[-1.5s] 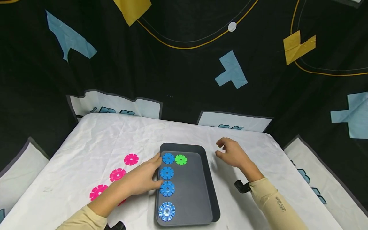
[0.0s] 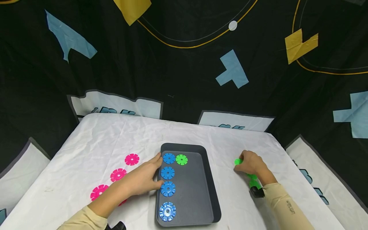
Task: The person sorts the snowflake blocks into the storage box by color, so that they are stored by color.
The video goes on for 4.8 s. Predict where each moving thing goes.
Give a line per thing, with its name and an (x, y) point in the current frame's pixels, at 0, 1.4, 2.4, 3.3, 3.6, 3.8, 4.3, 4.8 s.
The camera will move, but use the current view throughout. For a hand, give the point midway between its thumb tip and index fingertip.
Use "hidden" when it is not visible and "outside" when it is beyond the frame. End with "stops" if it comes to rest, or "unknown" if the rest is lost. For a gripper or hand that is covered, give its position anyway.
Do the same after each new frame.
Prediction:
green snowflake block: (239, 163) (220, 155) (190, 155) (181, 171) stops
right hand: (233, 164) (215, 154) (187, 155) (177, 171) (177, 170) (178, 171) (187, 164) (202, 158)

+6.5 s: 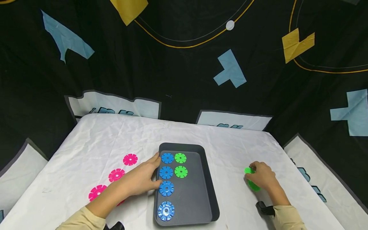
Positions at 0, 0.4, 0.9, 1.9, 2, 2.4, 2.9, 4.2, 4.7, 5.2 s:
green snowflake block: (250, 172) (249, 172) (245, 169) (223, 165) (220, 165) (208, 167) (194, 167) (181, 185) stops
right hand: (243, 170) (246, 173) (241, 170) (218, 165) (215, 165) (204, 168) (190, 168) (178, 186) (191, 173) (210, 165)

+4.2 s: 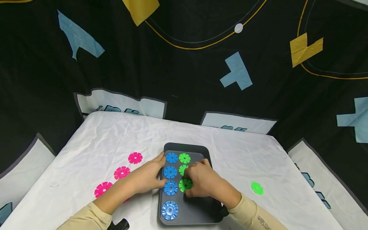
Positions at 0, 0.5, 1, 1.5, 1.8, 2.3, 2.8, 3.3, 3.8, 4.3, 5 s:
green snowflake block: (257, 188) (257, 188) hidden hidden hidden (258, 187) (255, 187) (248, 183) (237, 176) (222, 176) (190, 195)
right hand: (183, 186) (196, 173) (215, 166) (235, 168) (243, 176) (251, 187) (249, 187) (242, 183) (231, 176) (217, 177) (186, 197)

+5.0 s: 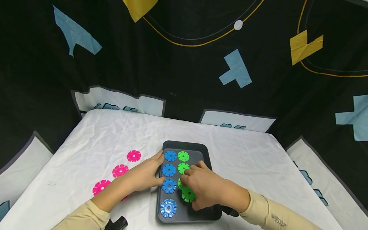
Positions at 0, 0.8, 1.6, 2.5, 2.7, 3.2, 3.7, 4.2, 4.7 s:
green snowflake block: (189, 194) (185, 205) stops
pink snowflake block: (133, 156) (133, 156) (133, 156) (133, 156) (134, 157) (135, 159) (140, 158) (161, 153) (184, 149)
left hand: (162, 166) (161, 165) (162, 166) (134, 151) (131, 156) (131, 160) (137, 158) (157, 154) (180, 150)
right hand: (184, 195) (184, 195) (206, 165) stops

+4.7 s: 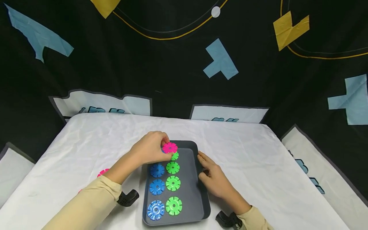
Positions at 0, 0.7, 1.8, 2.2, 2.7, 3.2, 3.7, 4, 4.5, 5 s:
pink snowflake block: (170, 148) (186, 155) stops
pink snowflake block: (105, 174) (105, 174) (105, 174) (105, 174) (105, 174) (105, 175) (108, 174) (110, 171) (113, 173) (120, 164)
left hand: (166, 149) (181, 156) (166, 144) (143, 150) (114, 161) (101, 177) (103, 175) (109, 172) (113, 173) (119, 166)

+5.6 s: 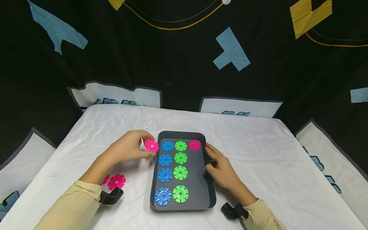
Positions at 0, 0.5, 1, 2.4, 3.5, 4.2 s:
pink snowflake block: (151, 146) (177, 144) (195, 150) (196, 160) stops
left hand: (150, 148) (175, 145) (192, 152) (190, 146) (130, 154) (116, 183)

